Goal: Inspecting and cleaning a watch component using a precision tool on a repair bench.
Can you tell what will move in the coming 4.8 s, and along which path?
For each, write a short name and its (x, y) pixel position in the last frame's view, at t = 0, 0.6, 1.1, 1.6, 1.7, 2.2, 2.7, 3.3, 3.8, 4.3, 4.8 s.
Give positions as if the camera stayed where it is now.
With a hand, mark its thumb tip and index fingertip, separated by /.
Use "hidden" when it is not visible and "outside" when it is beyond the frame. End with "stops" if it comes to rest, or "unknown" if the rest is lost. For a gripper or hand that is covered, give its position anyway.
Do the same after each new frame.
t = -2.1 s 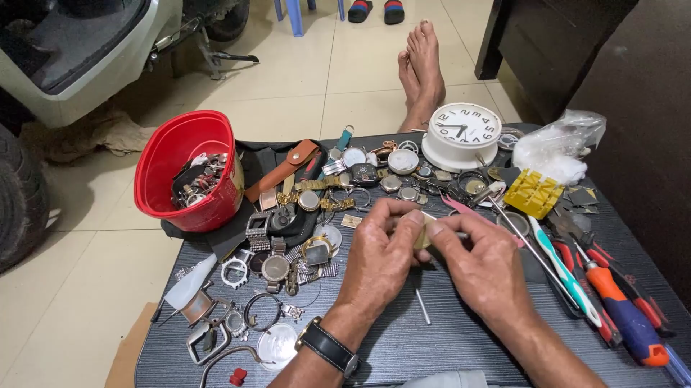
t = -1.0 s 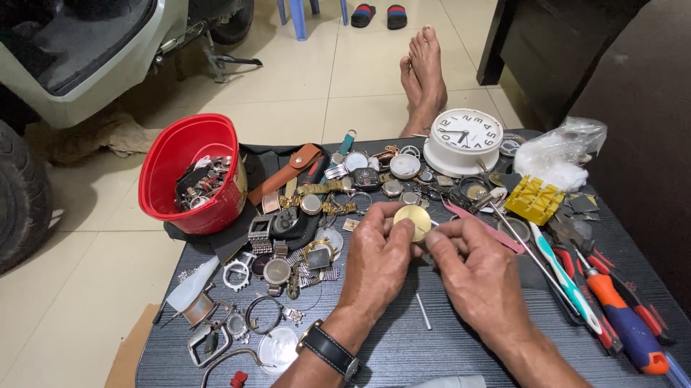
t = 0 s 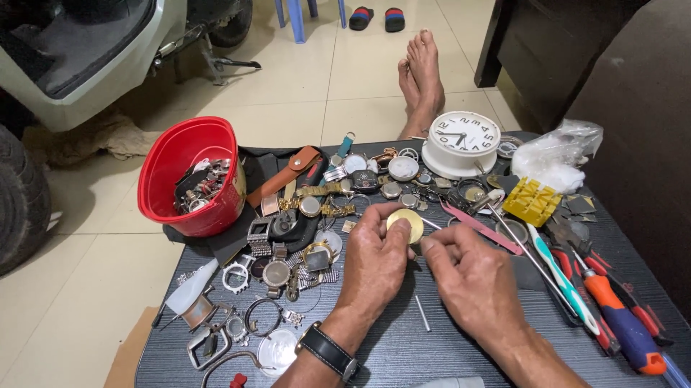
left hand: (406, 226)/(407, 209) (406, 228)/(406, 211) (406, 226)/(407, 210) (408, 225)/(404, 226) (409, 223)/(409, 229) (408, 227)/(407, 211) (407, 226)/(407, 218) (406, 226)/(411, 209) (404, 225)/(404, 213) stops
right hand: (428, 249)/(428, 252) (422, 257)/(424, 259) (422, 256)/(424, 261) (422, 253)/(422, 260) (426, 250)/(425, 256) (432, 245)/(432, 247) (423, 259)/(425, 263) (420, 257)/(423, 259) (423, 254)/(427, 261) (420, 260)/(422, 264) (420, 260)/(422, 262)

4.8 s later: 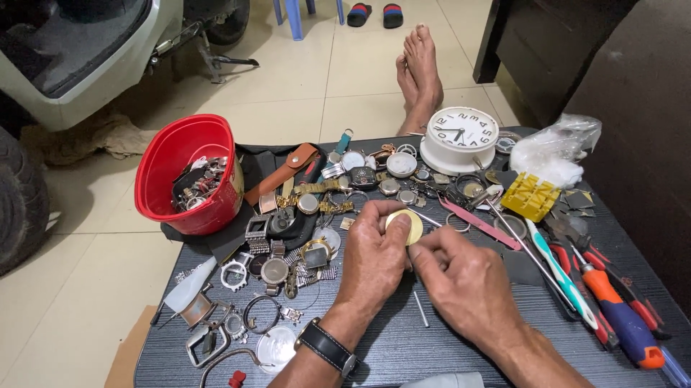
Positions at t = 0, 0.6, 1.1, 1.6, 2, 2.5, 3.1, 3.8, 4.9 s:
right hand: (418, 256)/(421, 258) (420, 260)/(424, 268) (418, 259)/(421, 265) (421, 256)/(423, 260) (426, 244)/(428, 250) (427, 243)/(429, 249) (422, 257)/(424, 262) (425, 247)/(425, 253) (422, 256)/(423, 262)

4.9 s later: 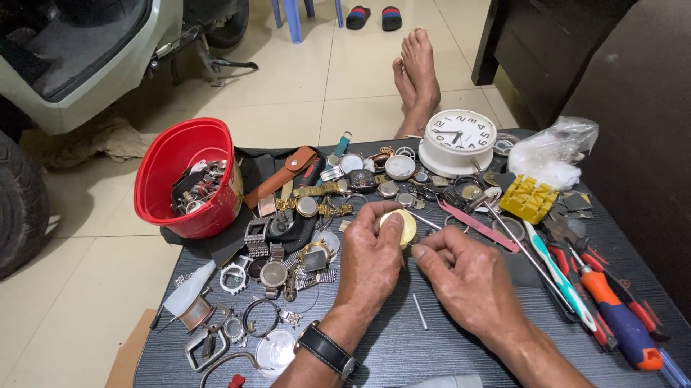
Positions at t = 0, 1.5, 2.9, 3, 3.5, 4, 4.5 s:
right hand: (420, 257)/(421, 263) (428, 244)/(430, 248) (429, 244)/(429, 248) (424, 253)/(423, 257) (428, 251)/(428, 253) (426, 249)/(424, 250) (421, 260)/(421, 263)

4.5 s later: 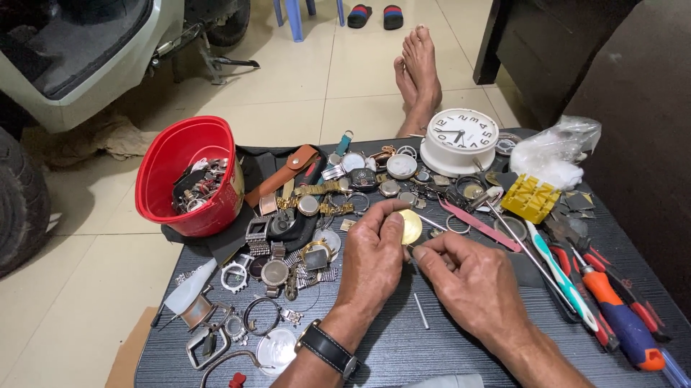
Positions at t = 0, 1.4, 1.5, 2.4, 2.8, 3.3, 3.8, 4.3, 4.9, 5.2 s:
round gold watch dial: (404, 226) (402, 222) (404, 221) (402, 224) (402, 224) (402, 222) (402, 225) (401, 226) (414, 230) (418, 235)
small dark sandpaper scrap: (410, 251) (416, 243) (416, 243) (413, 246) (415, 246) (418, 241) (412, 247) (424, 242) (421, 244) (419, 246)
left hand: (400, 220)/(411, 207) (397, 215)/(396, 206) (397, 215)/(396, 208) (396, 218)/(400, 206) (396, 218)/(400, 207) (396, 216)/(399, 206) (399, 220)/(399, 208) (394, 220)/(399, 207) (409, 223)/(409, 219) (420, 234)/(423, 216)
right hand: (422, 259)/(422, 262) (437, 238)/(435, 245) (427, 249)/(427, 252) (425, 257)/(423, 258) (425, 256)/(425, 260) (431, 246)/(430, 250) (424, 254)/(423, 255) (435, 247)/(437, 248) (435, 237)/(431, 237) (437, 237)/(437, 232)

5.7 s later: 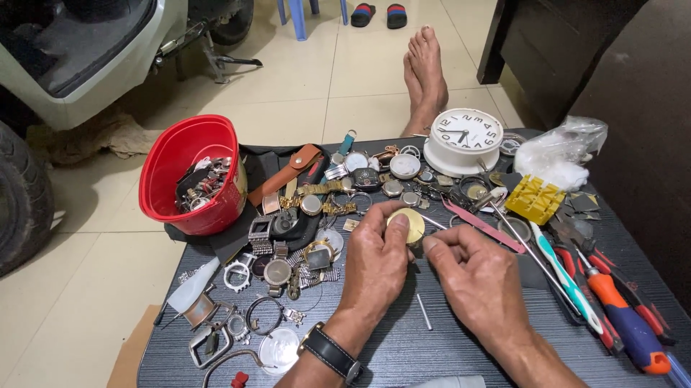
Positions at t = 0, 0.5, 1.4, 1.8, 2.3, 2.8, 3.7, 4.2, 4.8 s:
left hand: (405, 221)/(410, 208) (403, 221)/(410, 206) (406, 221)/(414, 207) (406, 220)/(414, 206) (408, 222)/(419, 210) (412, 224)/(423, 213) stops

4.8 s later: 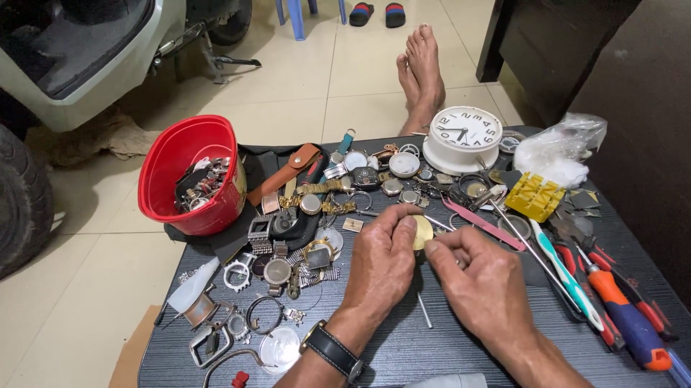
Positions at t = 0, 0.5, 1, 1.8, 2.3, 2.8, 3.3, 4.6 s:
left hand: (411, 222)/(424, 214) (409, 221)/(423, 212) (406, 219)/(417, 208) stops
right hand: (433, 250)/(435, 253) (435, 250)/(437, 251) (437, 249)/(435, 253) (432, 257)/(432, 260) (433, 262)/(435, 265) (431, 256)/(433, 261) (433, 253)/(432, 254) (424, 261)/(424, 262)

